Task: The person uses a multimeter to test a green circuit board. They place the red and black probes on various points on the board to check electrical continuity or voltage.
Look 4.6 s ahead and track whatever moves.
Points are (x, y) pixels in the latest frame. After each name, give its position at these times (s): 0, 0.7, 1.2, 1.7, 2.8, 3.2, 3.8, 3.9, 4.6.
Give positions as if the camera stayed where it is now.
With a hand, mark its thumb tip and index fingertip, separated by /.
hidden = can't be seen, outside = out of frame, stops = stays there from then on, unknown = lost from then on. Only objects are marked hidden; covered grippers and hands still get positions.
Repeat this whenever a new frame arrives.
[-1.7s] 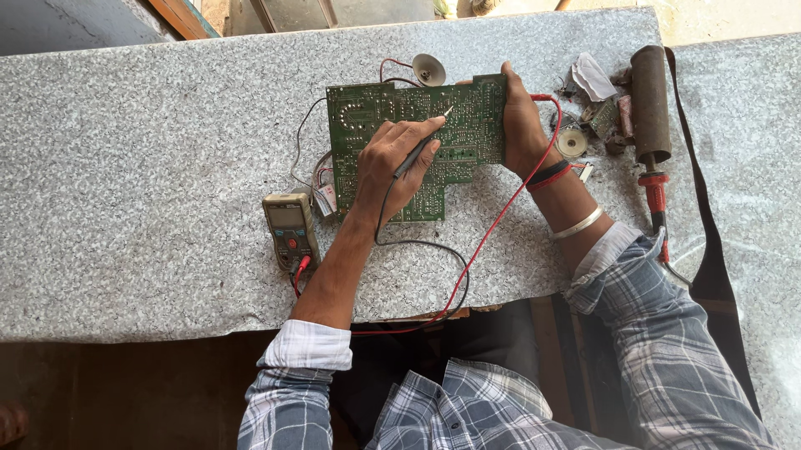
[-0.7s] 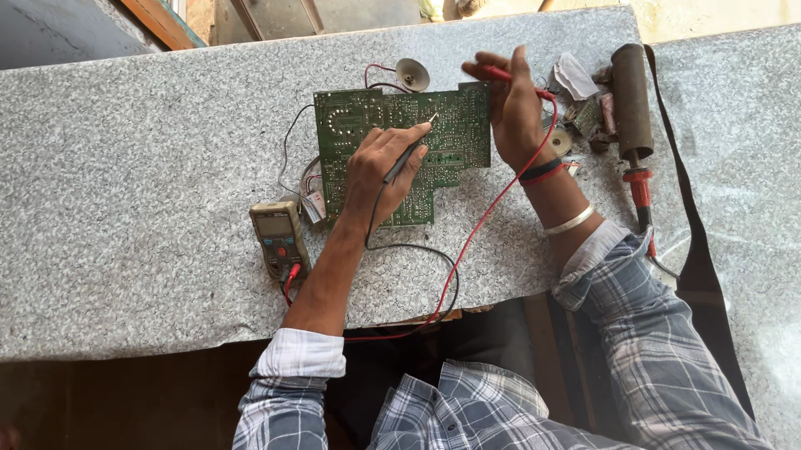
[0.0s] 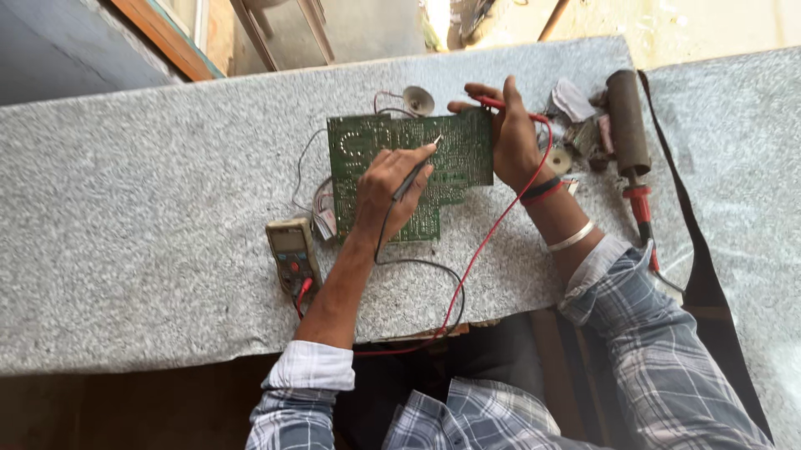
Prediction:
red multimeter probe: (499, 105) (498, 106) (498, 107) (495, 117) (516, 119) (514, 117) (497, 113) (495, 116) (510, 111)
right hand: (513, 79)/(465, 89) (510, 79)/(462, 89) (513, 81)/(467, 89) (502, 90)/(454, 105) (492, 91)/(444, 120) (491, 89)/(456, 118) (507, 84)/(455, 107) (501, 85)/(450, 111) (485, 83)/(442, 116)

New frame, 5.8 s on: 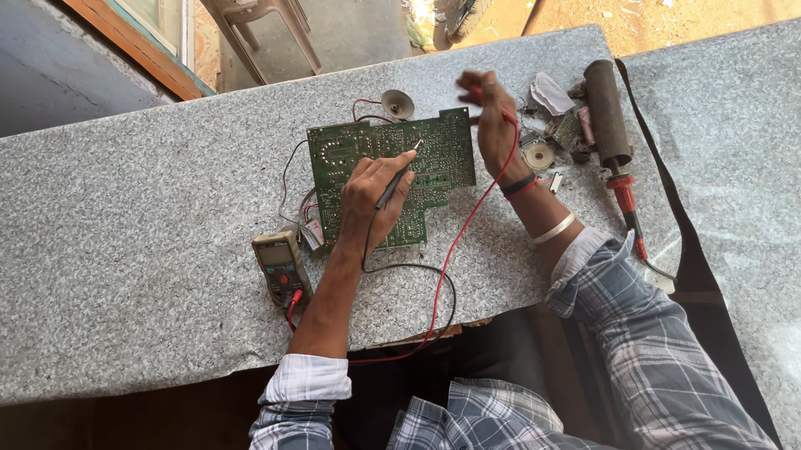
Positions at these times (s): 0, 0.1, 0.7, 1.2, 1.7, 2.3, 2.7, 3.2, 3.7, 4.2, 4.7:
red multimeter probe: (482, 96) (504, 85) (499, 109) stops
right hand: (493, 73)/(461, 75) (505, 83)/(486, 56) (469, 83)/(434, 106) (469, 85)/(434, 108) (471, 90)/(428, 119) stops

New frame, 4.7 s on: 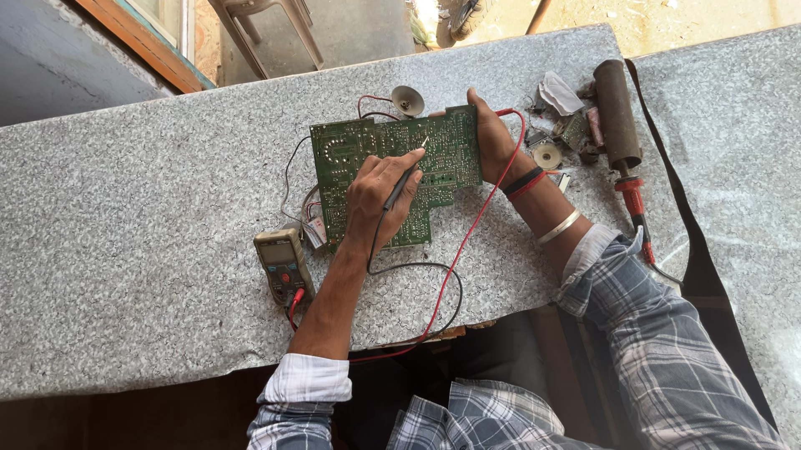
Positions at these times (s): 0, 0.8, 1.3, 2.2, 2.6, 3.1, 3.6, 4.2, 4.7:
right hand: (471, 89)/(435, 116) (477, 81)/(440, 113) (493, 78)/(443, 104) (483, 80)/(443, 112) stops

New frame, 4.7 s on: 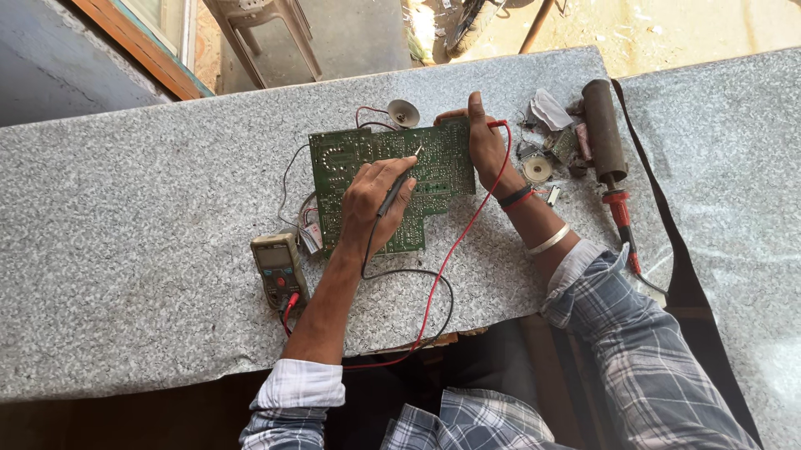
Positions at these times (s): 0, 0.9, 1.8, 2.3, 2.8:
black multimeter probe: (398, 184) (395, 186) (356, 179) (380, 183) (377, 181)
left hand: (414, 181)/(411, 158) (412, 176)/(411, 158) (371, 163)/(366, 144) (395, 169)/(390, 149) (390, 168)/(383, 154)

